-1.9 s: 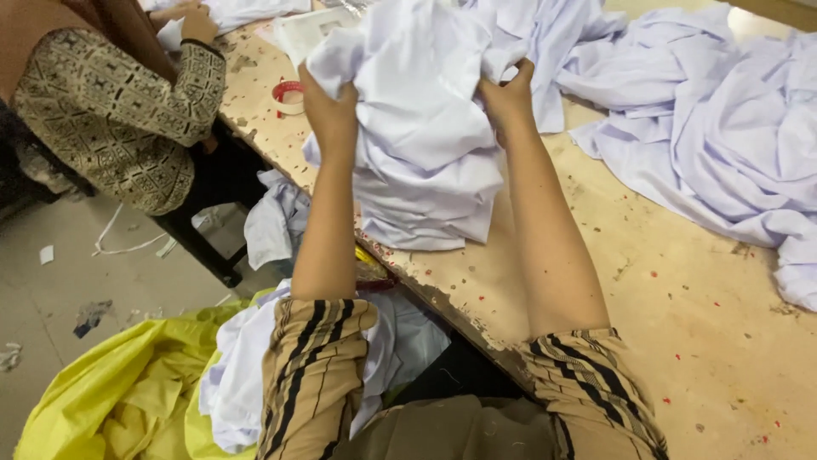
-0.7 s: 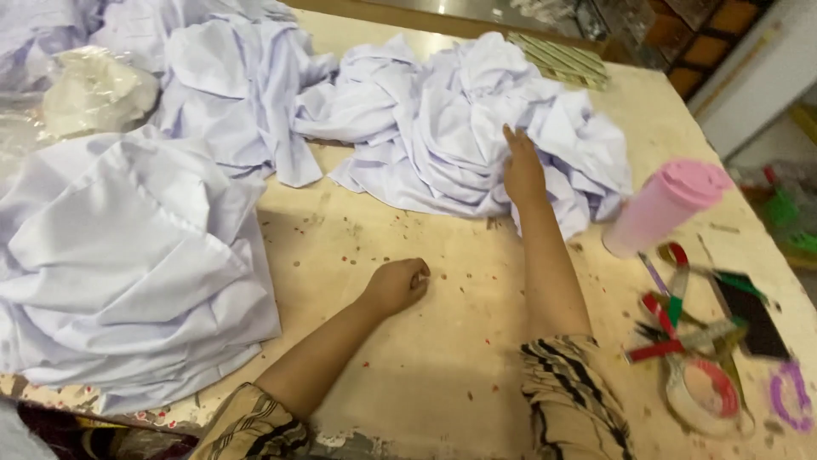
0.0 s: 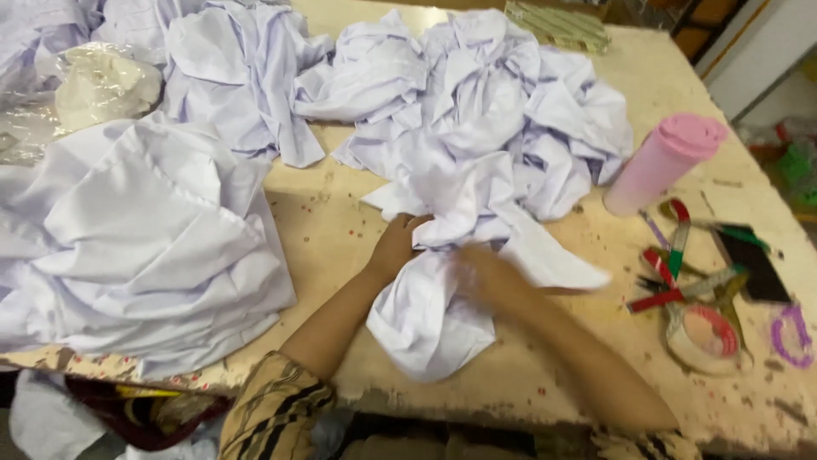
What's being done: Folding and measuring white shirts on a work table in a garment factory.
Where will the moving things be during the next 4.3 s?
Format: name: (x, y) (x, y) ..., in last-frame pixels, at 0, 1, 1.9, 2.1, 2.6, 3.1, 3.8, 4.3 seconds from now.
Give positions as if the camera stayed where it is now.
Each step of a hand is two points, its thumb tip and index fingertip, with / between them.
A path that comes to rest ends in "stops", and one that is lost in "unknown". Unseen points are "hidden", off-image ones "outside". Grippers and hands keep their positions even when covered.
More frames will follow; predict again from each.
white shirt: (453, 256) (448, 375) (472, 306) (470, 304) (457, 296) (463, 277) (462, 272) (463, 270)
left hand: (435, 245)/(429, 207) (452, 293)/(464, 280) (367, 288)/(364, 293) (355, 248)/(341, 266) (371, 294)/(375, 269) (364, 227)/(355, 217) (352, 223)/(352, 219) (359, 232)/(356, 223)
right hand: (464, 287)/(449, 259) (475, 340)/(474, 269) (622, 333)/(609, 315) (590, 294)/(605, 276) (549, 324)/(555, 290) (569, 269)/(581, 266) (561, 290)/(587, 287) (564, 290)/(579, 279)

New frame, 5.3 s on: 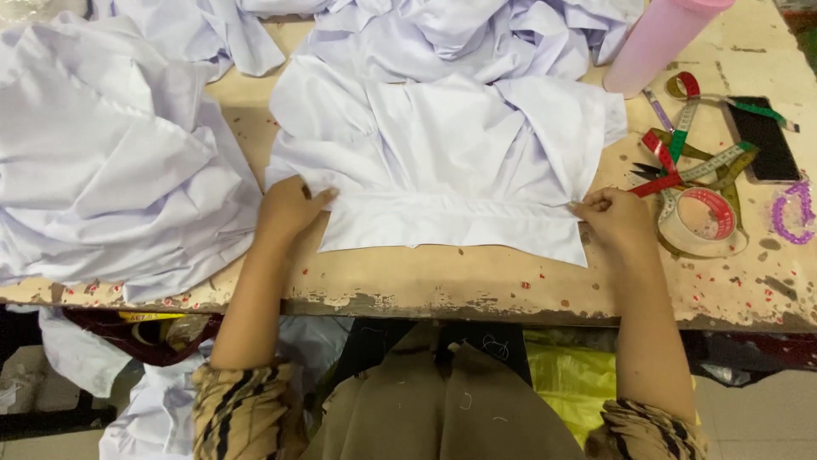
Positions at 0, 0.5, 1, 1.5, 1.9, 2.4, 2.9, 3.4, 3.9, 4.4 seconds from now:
white shirt: (447, 160) (452, 156) (428, 140) (397, 144) (377, 162) (429, 176) (424, 172) (425, 179) (411, 180) (457, 172)
left hand: (327, 186)/(305, 204) (318, 205)/(327, 195) (353, 130)/(347, 137) (312, 79)/(295, 61) (383, 123)/(398, 114) (396, 145)/(396, 142) (386, 149)/(382, 140) (384, 155)/(381, 165) (448, 189)/(438, 176) (427, 206)/(423, 191)
right hand: (580, 205)/(587, 211) (598, 215)/(582, 202) (573, 108)/(580, 99) (422, 204)/(435, 145) (451, 145)/(477, 107) (496, 167)/(506, 125) (517, 153)/(519, 143) (537, 172)/(534, 179) (472, 193)/(468, 136) (616, 88)/(621, 89)

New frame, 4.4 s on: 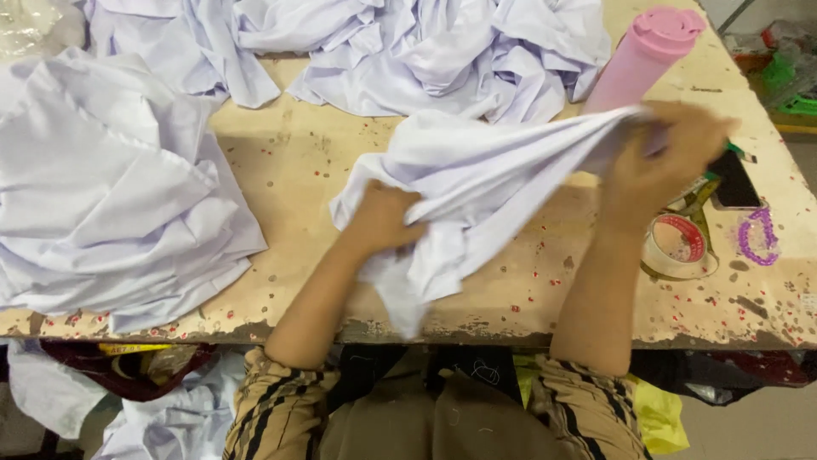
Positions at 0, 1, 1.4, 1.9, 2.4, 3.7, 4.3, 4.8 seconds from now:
white shirt: (453, 192) (465, 179) (469, 170) (460, 193) (474, 183) (449, 163) (454, 168) (466, 156)
left hand: (424, 224)/(420, 211) (347, 204)/(341, 202) (425, 257)/(418, 236) (343, 199)/(339, 193) (385, 164)/(384, 155) (317, 190)/(314, 176) (306, 178)/(305, 166) (306, 169)/(299, 188)
right hand: (597, 116)/(602, 117) (602, 142)/(610, 143) (604, 141)/(613, 142) (600, 146)/(607, 148) (625, 139)/(626, 139) (607, 172)/(609, 170) (599, 174)/(596, 171) (621, 165)/(617, 174)

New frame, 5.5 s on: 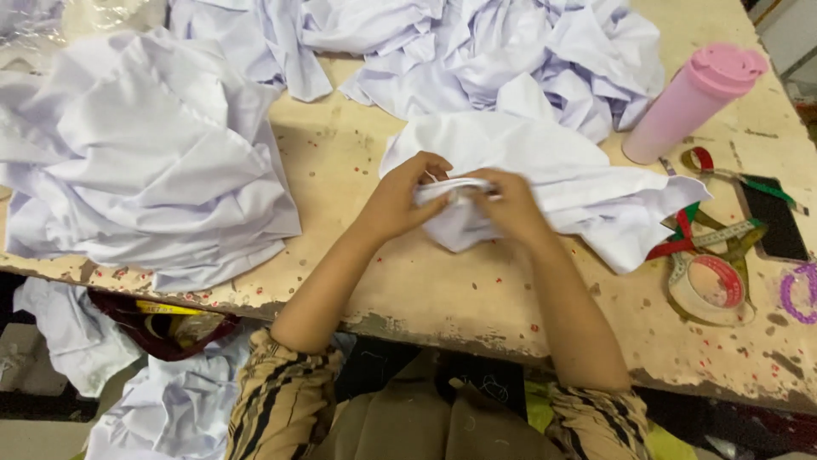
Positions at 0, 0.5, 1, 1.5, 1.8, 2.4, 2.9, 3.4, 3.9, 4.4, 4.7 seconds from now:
white shirt: (530, 179) (522, 193) (544, 197) (536, 196) (527, 180) (512, 204) (449, 208) (464, 216) (451, 237) (444, 246) (441, 241)
left hand: (449, 202)/(447, 166) (440, 210)/(437, 197) (427, 235)/(427, 203) (395, 204)/(389, 185) (363, 169)/(361, 171) (401, 192)/(397, 172) (375, 178)/(376, 165) (425, 203)/(403, 157) (381, 147)/(364, 96) (465, 208)/(467, 195) (445, 200)/(455, 198)
right hand: (471, 199)/(469, 174) (562, 170)/(558, 173) (689, 175)/(672, 186) (676, 166)/(664, 167) (677, 169)/(667, 165) (595, 169)/(605, 160) (502, 145)/(503, 140) (566, 92)/(551, 63) (618, 200)/(625, 173) (502, 202)/(494, 198) (493, 210)/(498, 204)

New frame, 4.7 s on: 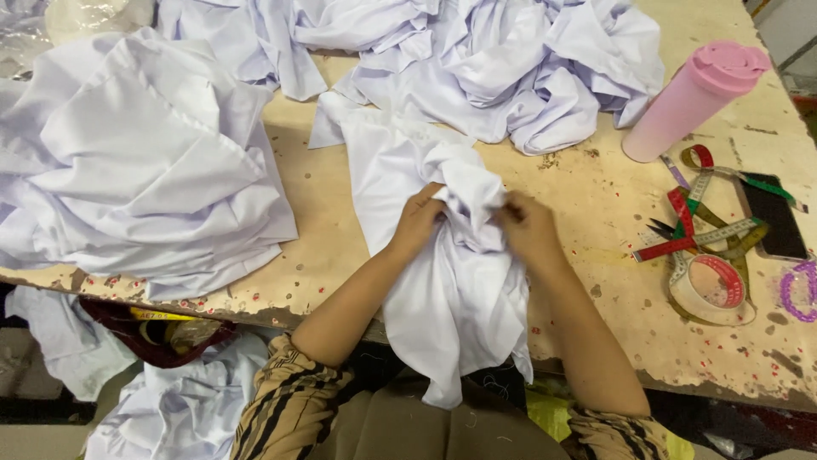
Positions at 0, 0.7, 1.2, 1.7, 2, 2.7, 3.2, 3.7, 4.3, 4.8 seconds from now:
white shirt: (440, 243) (465, 252) (467, 260) (517, 177) (512, 208) (514, 227) (499, 234) (506, 232) stops
left hand: (444, 201)/(454, 199) (453, 207)/(455, 206) (451, 200)/(422, 177) (337, 91)/(301, 56) (362, 169)/(334, 145) (444, 264)/(450, 235) (331, 177)/(318, 163) (425, 175)/(431, 179) (431, 197)/(436, 202) (450, 216)/(446, 188)
right hand: (493, 211)/(497, 205) (615, 182)/(606, 176) (495, 201)/(489, 195) (744, 145)/(750, 130) (538, 218)/(545, 186) (420, 207)/(414, 199) (516, 179)/(521, 164) (499, 186)/(493, 189) (505, 180)/(511, 176) (504, 192)/(496, 201)

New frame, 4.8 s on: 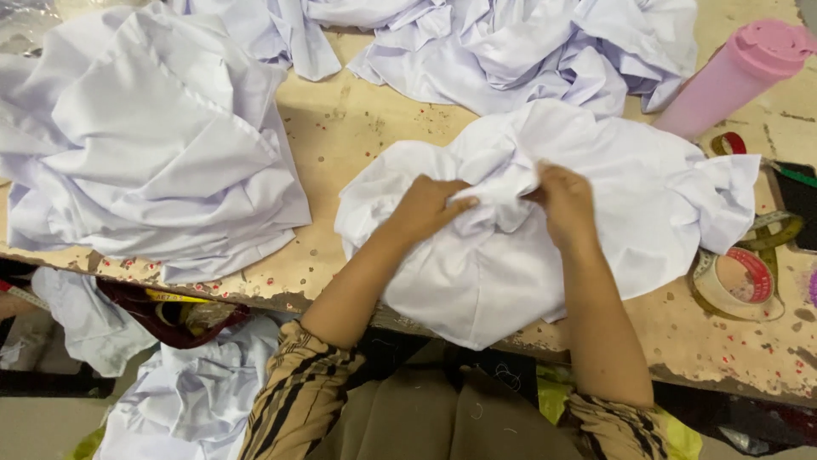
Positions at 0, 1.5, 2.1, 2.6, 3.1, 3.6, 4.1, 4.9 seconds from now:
white shirt: (536, 220) (529, 196) (505, 222) (513, 162) (506, 216) (509, 126) (503, 168) (559, 236)
left hand: (478, 201)/(473, 171) (392, 179)/(391, 143) (358, 133)/(354, 127) (382, 191)/(387, 166) (382, 200)/(373, 199) (333, 109)/(335, 98) (384, 174)/(360, 135) (438, 224)/(446, 213)
right hand: (533, 176)/(524, 185) (691, 186)/(692, 164) (682, 209)/(680, 196) (612, 239)/(604, 220) (625, 227)/(621, 214) (693, 145)/(702, 126) (604, 208)/(620, 175) (690, 247)/(699, 215)

